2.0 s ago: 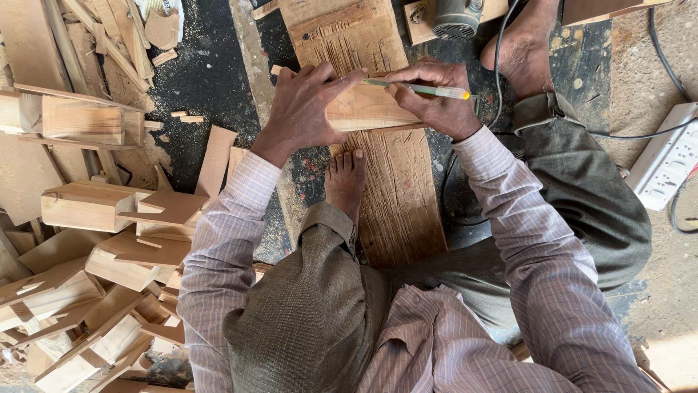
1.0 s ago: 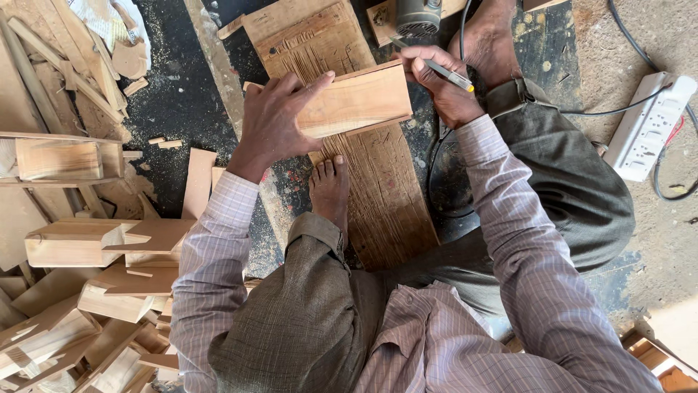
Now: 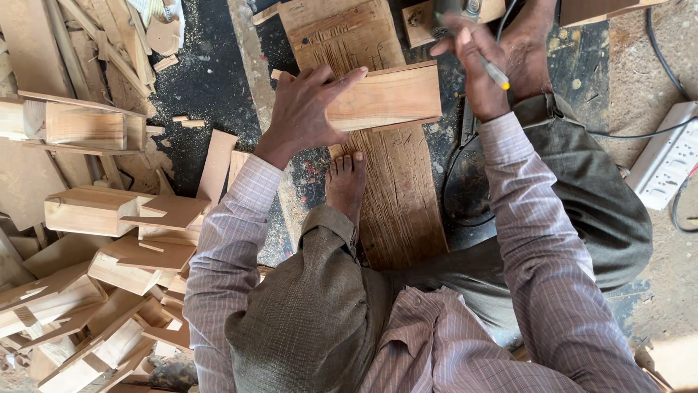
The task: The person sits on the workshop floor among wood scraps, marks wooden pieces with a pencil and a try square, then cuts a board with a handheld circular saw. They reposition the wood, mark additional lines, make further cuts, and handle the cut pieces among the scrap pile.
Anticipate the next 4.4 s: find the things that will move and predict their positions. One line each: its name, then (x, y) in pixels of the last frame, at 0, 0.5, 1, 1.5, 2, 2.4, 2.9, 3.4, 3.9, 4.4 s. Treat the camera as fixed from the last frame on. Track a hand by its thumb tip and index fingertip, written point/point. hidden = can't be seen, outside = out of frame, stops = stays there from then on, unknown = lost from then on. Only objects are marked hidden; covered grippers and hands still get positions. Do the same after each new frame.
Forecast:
pale wooden block: (371, 100) (364, 105) (364, 105) (364, 104) (360, 105) (329, 117) (305, 154) (358, 117) stops
green pencil with yellow end: (483, 63) (418, 84) (414, 83) (413, 84) (444, 66) (433, 76) (655, 127) (697, 186) outside outside
notched wooden box assembly: (390, 123) (390, 123) (390, 123) (390, 123) (390, 123) (401, 110) (469, 90) (593, 118) outside (654, 126)
left hand: (344, 139)/(360, 72) (348, 140)/(361, 73) (348, 139)/(362, 71) (347, 138)/(361, 72) (335, 140)/(332, 78) (301, 149)/(294, 96) (289, 198)/(265, 146) (348, 149)/(333, 103) (465, 130)/(484, 119) (424, 142)/(425, 136)
right hand: (460, 40)/(444, 30) (387, 88)/(387, 79) (385, 86)/(385, 75) (386, 87)/(385, 77) (415, 56)/(412, 38) (401, 86)/(400, 74) (583, 75)/(570, 71) unknown

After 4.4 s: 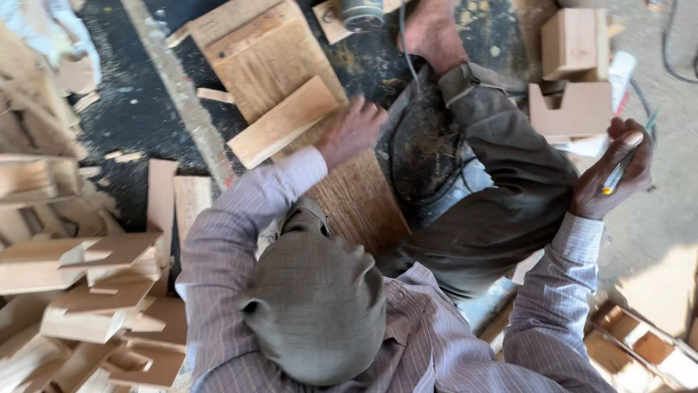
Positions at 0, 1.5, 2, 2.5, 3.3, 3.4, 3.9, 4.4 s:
pale wooden block: (284, 121) (284, 121) (284, 121) (278, 103) (281, 107) stops
green pencil with yellow end: (626, 162) (337, 164) (347, 111) (346, 135) (343, 153) stops
paint-spattered metal try square: (399, 107) (293, 109) (280, 112) (279, 119) (276, 128) stops
left hand: (360, 132)/(361, 126) (256, 124)/(261, 118) (280, 132)/(249, 109) (291, 154)/(264, 111) (290, 150)/(269, 125) stops
right hand: (636, 134)/(626, 124) (322, 153)/(321, 144) (333, 119)/(330, 103) (330, 146)/(328, 134) (328, 165)/(325, 152) stops

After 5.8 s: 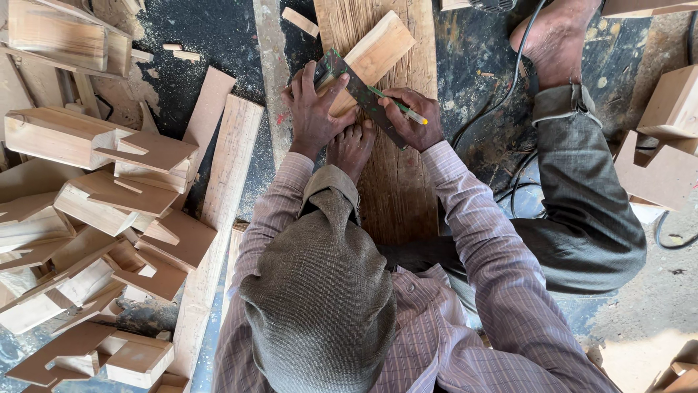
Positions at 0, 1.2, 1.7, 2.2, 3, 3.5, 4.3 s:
pale wooden block: (368, 61) (361, 71) (366, 64) (307, 69) outside outside outside
green pencil with yellow end: (398, 105) hidden (503, 172) stops
paint-spattered metal try square: (351, 83) (266, 88) (248, 77) stops
blue-grey circular saw: (493, 4) (493, 4) (493, 4) (501, 31) (515, 76) (499, 132) (536, 57)
left hand: (355, 111)/(347, 77) (232, 80)/(234, 65) (350, 108)/(326, 76) (268, 90)/(307, 101) (289, 46)/outside (384, 39)/outside (422, 24)/outside
right hand: (385, 101)/(385, 91) (483, 180)/(493, 170) outside unknown

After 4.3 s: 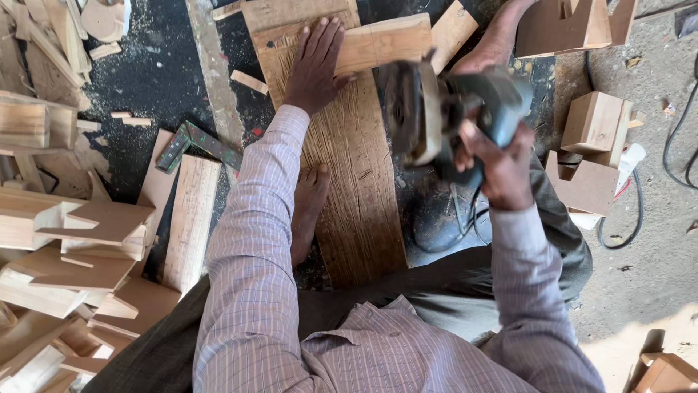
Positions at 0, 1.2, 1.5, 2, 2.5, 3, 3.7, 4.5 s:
blue-grey circular saw: (453, 115) (441, 80) (442, 80) (440, 78) (440, 76) (439, 75) (439, 69) (438, 59)
right hand: (466, 129)/(469, 120) (437, 100)/(445, 105) (439, 101)/(446, 104) (437, 100)/(444, 103) (436, 100)/(444, 102) (436, 100)/(442, 102) (435, 95)/(443, 97) (437, 84)/(447, 84)

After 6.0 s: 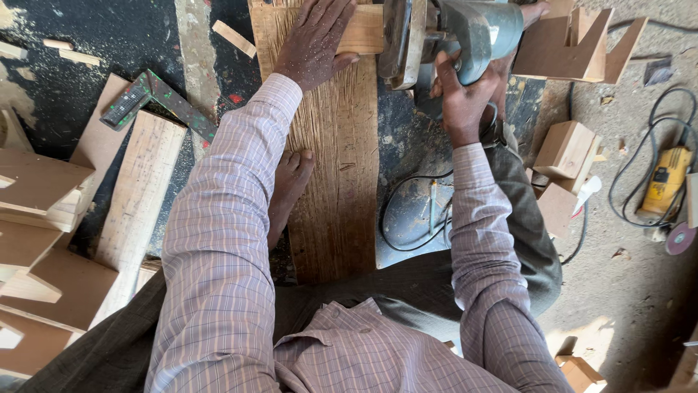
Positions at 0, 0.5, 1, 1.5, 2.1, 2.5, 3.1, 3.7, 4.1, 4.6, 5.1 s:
pale wooden block: (362, 29) (351, 31) (230, 109) (262, 186) (241, 167) (237, 154) (250, 158) (255, 152) (267, 157) (285, 149) (293, 129)
notched wooden box assembly: (560, 178) (560, 178) (560, 178) (560, 178) (560, 178) (560, 178) (560, 178) (560, 178) (555, 192) (618, 265) (428, 126)
blue-grey circular saw: (447, 39) (459, 24) (457, 68) (215, 7) outside outside outside stops
notched wooden box assembly: (574, 45) (574, 45) (574, 45) (574, 45) (574, 45) (574, 45) (586, 67) (553, 74) stops
left hand: (361, 58)/outside (356, 63)/outside (221, 163)/(235, 69) (274, 216)/(252, 162) (252, 187)/(226, 143) (230, 157)/(216, 141) (233, 154)/(221, 121) (237, 152)/(237, 125) (249, 154)/(248, 126) (257, 148)/(259, 126) (258, 128)/(261, 108)
right hand: (441, 56)/(447, 62) (453, 31)/(457, 32) (484, 36)/(480, 44) outside outside outside (588, 67)/(619, 79) (564, 221)/(606, 227) (528, 218)/(557, 203) (603, 309)/(618, 307) (462, 179)/(459, 173)

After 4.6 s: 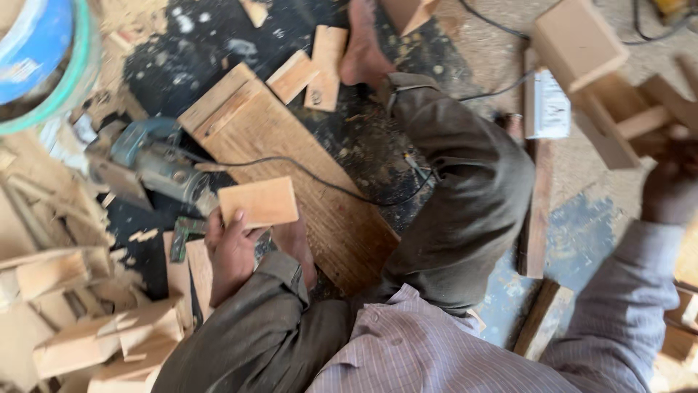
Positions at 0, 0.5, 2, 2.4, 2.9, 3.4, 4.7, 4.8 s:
pale wooden block: (258, 203) (239, 186) (327, 164) stops
notched wooden box assembly: (605, 87) (337, 119) (291, 155) stops
left hand: (237, 213)/(235, 200) (214, 199)/(214, 187) (302, 158)/(302, 160) (303, 160)/(302, 160) (305, 162)/(299, 158) (308, 164)/(299, 161) (304, 163)/(293, 160) (297, 162)/(287, 154)
right hand: (650, 134)/(663, 121) (400, 132)/(397, 130) (357, 169)/(353, 174) (354, 170)/(353, 174) (348, 171)/(345, 174) (346, 171)/(346, 174) (351, 162)/(364, 149) (349, 157)/(370, 124)

